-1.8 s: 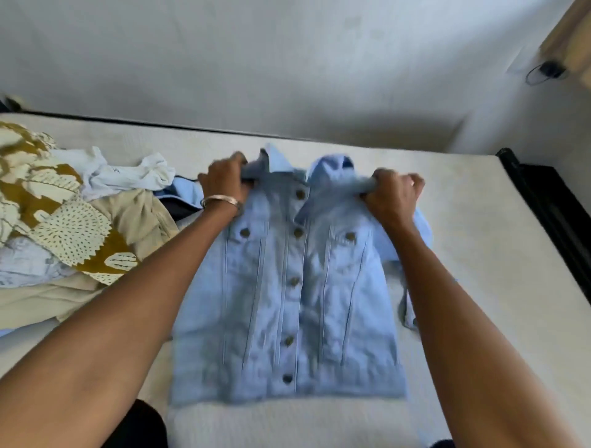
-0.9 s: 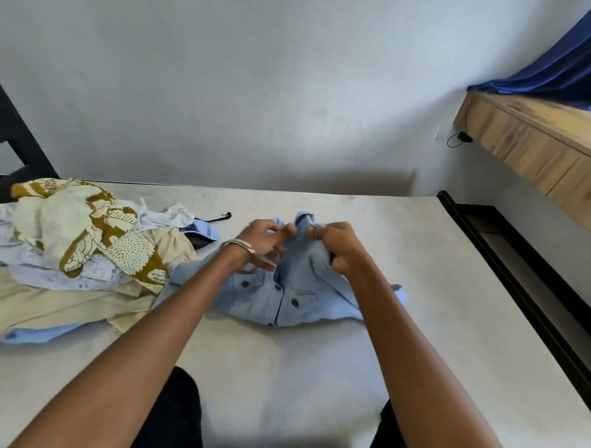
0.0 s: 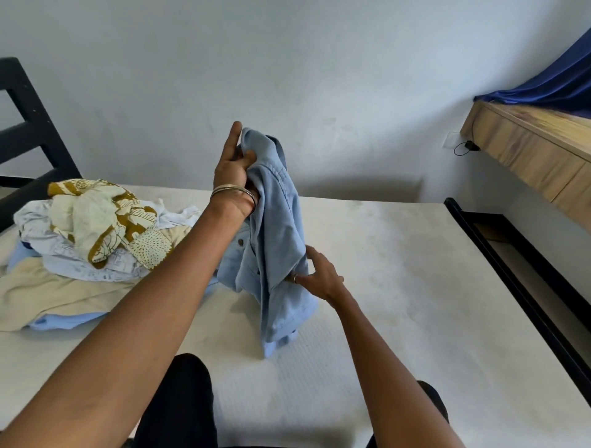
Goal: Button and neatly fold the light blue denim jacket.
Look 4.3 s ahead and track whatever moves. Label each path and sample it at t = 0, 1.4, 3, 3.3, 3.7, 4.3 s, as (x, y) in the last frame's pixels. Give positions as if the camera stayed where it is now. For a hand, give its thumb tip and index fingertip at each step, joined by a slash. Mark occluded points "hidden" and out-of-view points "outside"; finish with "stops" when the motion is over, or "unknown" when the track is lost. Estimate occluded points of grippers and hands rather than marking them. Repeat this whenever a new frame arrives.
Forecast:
light blue denim jacket: (272, 240) (313, 228) (290, 194) (310, 289) (311, 312) (310, 280)
left hand: (259, 152)/(245, 131) (281, 154)/(275, 135) (238, 190)/(239, 168) (216, 330)/(218, 334) (224, 384)/(231, 366) (263, 247)/(267, 245)
right hand: (282, 274)/(298, 248) (402, 173)/(394, 168) (380, 226)/(373, 204) (378, 353)/(370, 340) (382, 384)/(376, 384) (381, 306)/(393, 309)

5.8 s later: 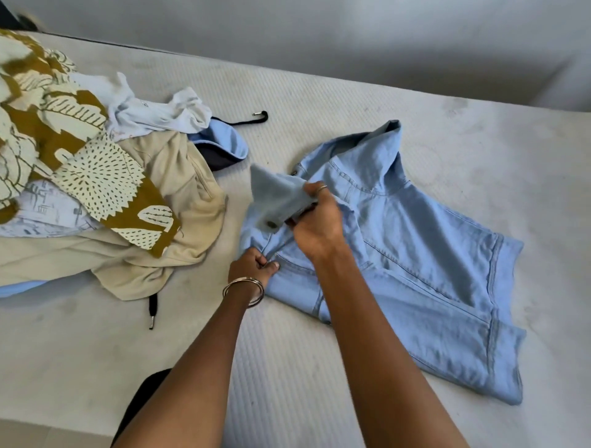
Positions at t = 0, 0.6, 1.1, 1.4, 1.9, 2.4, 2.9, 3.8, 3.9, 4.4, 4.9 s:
light blue denim jacket: (388, 263) (381, 261) (384, 260) (386, 246) (375, 262) (381, 261) (378, 253) (389, 251) (391, 253) (382, 250) (379, 257)
left hand: (276, 265)/(264, 266) (283, 277)/(278, 253) (263, 275)/(278, 255) (318, 303)/(311, 295) (298, 292)/(287, 261) (290, 263)/(278, 275) (360, 323)/(392, 285) (407, 356)/(429, 358) (388, 334)/(407, 337) (335, 289)/(314, 261) (323, 289)/(309, 277)
right hand: (300, 189)/(299, 189) (469, 337)/(478, 334) (491, 318)/(502, 301) (384, 275)/(385, 259) (390, 245)/(396, 244) (401, 324)/(427, 295) (524, 373)/(536, 409) (430, 365)/(443, 346) (442, 352)/(455, 338) (499, 354)/(506, 360) (511, 380)/(514, 374)

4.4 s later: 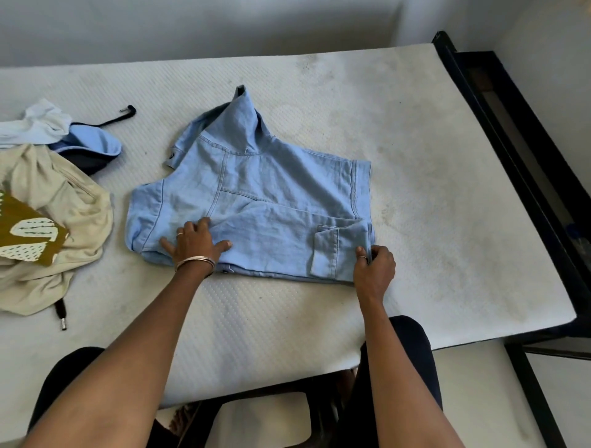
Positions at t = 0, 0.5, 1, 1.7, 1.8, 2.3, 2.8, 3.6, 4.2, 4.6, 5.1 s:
light blue denim jacket: (259, 199) (257, 205) (259, 207) (262, 208) (262, 208) (279, 217) (267, 212) (253, 227) (251, 231) (239, 235) (254, 239)
left hand: (228, 243)/(205, 226) (215, 245)/(205, 240) (258, 274)/(266, 252) (237, 179)/(238, 175) (243, 160)/(245, 149) (260, 156)/(265, 133) (240, 138)/(243, 130) (224, 206)/(212, 197) (186, 193)/(180, 203) (214, 184)/(236, 174) (189, 201)/(185, 209)
right hand: (360, 248)/(368, 252) (372, 264)/(376, 260) (314, 256)/(314, 238) (320, 195)/(320, 176) (327, 180)/(323, 156) (366, 158)/(363, 158) (369, 166)/(367, 162) (339, 256)/(328, 237) (270, 212)/(261, 206) (298, 177)/(279, 188) (295, 215)/(307, 221)

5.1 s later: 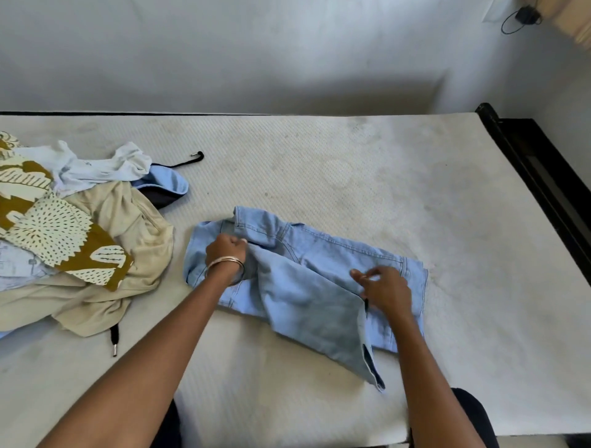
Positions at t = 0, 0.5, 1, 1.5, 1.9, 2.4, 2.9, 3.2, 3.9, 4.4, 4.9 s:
left hand: (247, 243)/(241, 250) (246, 208)/(248, 227) (243, 223)/(247, 195) (233, 223)/(239, 219) (242, 213)/(234, 204) (303, 261)/(298, 234) (325, 275)/(316, 264) (337, 288)/(332, 251) (370, 309)/(370, 268) (379, 298)/(387, 286) (383, 281)/(377, 257)
right hand: (348, 267)/(356, 274) (289, 284)/(288, 282) (272, 321)/(275, 312) (318, 249)/(310, 242) (366, 266)/(390, 274) (374, 244)/(395, 247) (421, 267)/(428, 294) (444, 271)/(448, 278) (452, 294)/(466, 285) (396, 255)/(398, 256) (402, 284)/(427, 274)

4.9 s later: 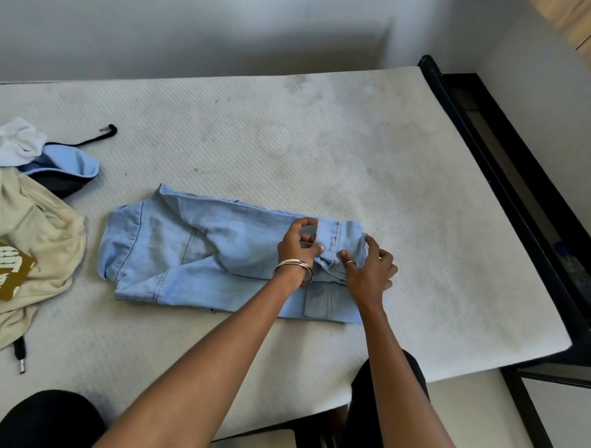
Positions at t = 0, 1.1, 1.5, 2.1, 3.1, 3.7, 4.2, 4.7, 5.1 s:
light blue denim jacket: (235, 257) (199, 256) (164, 251) (154, 251) (230, 296) (241, 292) (240, 292) (249, 289) (247, 289)
left hand: (321, 251)/(314, 227) (279, 234)/(269, 233) (141, 227)/(138, 226) (143, 241)/(131, 232) (182, 278)/(200, 287) (192, 250)/(192, 254) (201, 237)/(190, 240) (218, 236)/(208, 218) (222, 229)/(215, 206)
right hand: (341, 253)/(366, 239) (361, 237)/(326, 244) (226, 242)/(244, 238) (207, 234)/(218, 237) (240, 382)/(236, 347) (278, 229)/(291, 244) (282, 214)/(302, 223) (294, 233)/(301, 219) (284, 220)/(295, 206)

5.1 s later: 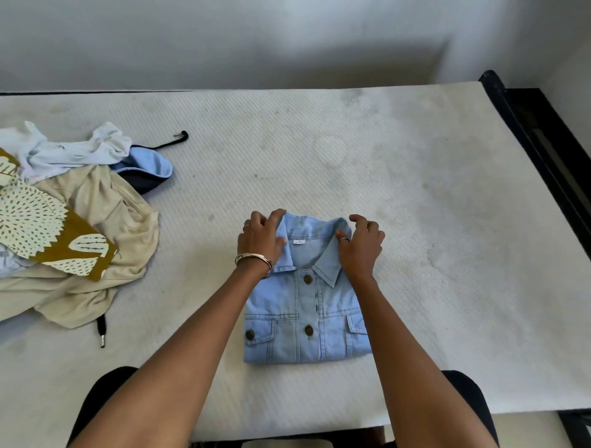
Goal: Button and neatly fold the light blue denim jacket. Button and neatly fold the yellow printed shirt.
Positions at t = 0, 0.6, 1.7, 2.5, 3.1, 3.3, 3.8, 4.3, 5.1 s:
light blue denim jacket: (308, 294) (308, 296) (308, 292) (377, 274) (526, 305) (532, 303) (546, 300) (546, 300) hidden
yellow printed shirt: (39, 222) (39, 222) (39, 222) (39, 222) (39, 222) (39, 222) (39, 222) (39, 222) outside
left hand: (282, 234)/(277, 211) (271, 220)/(269, 225) (251, 227)/(243, 237) (365, 269)/(357, 261) (567, 355)/(526, 323) (530, 363)/(508, 330) (441, 320)/(447, 317) (118, 302)/(133, 293) outside
right hand: (341, 229)/(352, 217) (340, 226)/(336, 220) (360, 230)/(367, 239) (451, 279)/(443, 288) outside (560, 340)/(570, 330) (506, 302)/(509, 291) (237, 270)/(226, 264) (145, 261)/(143, 250)

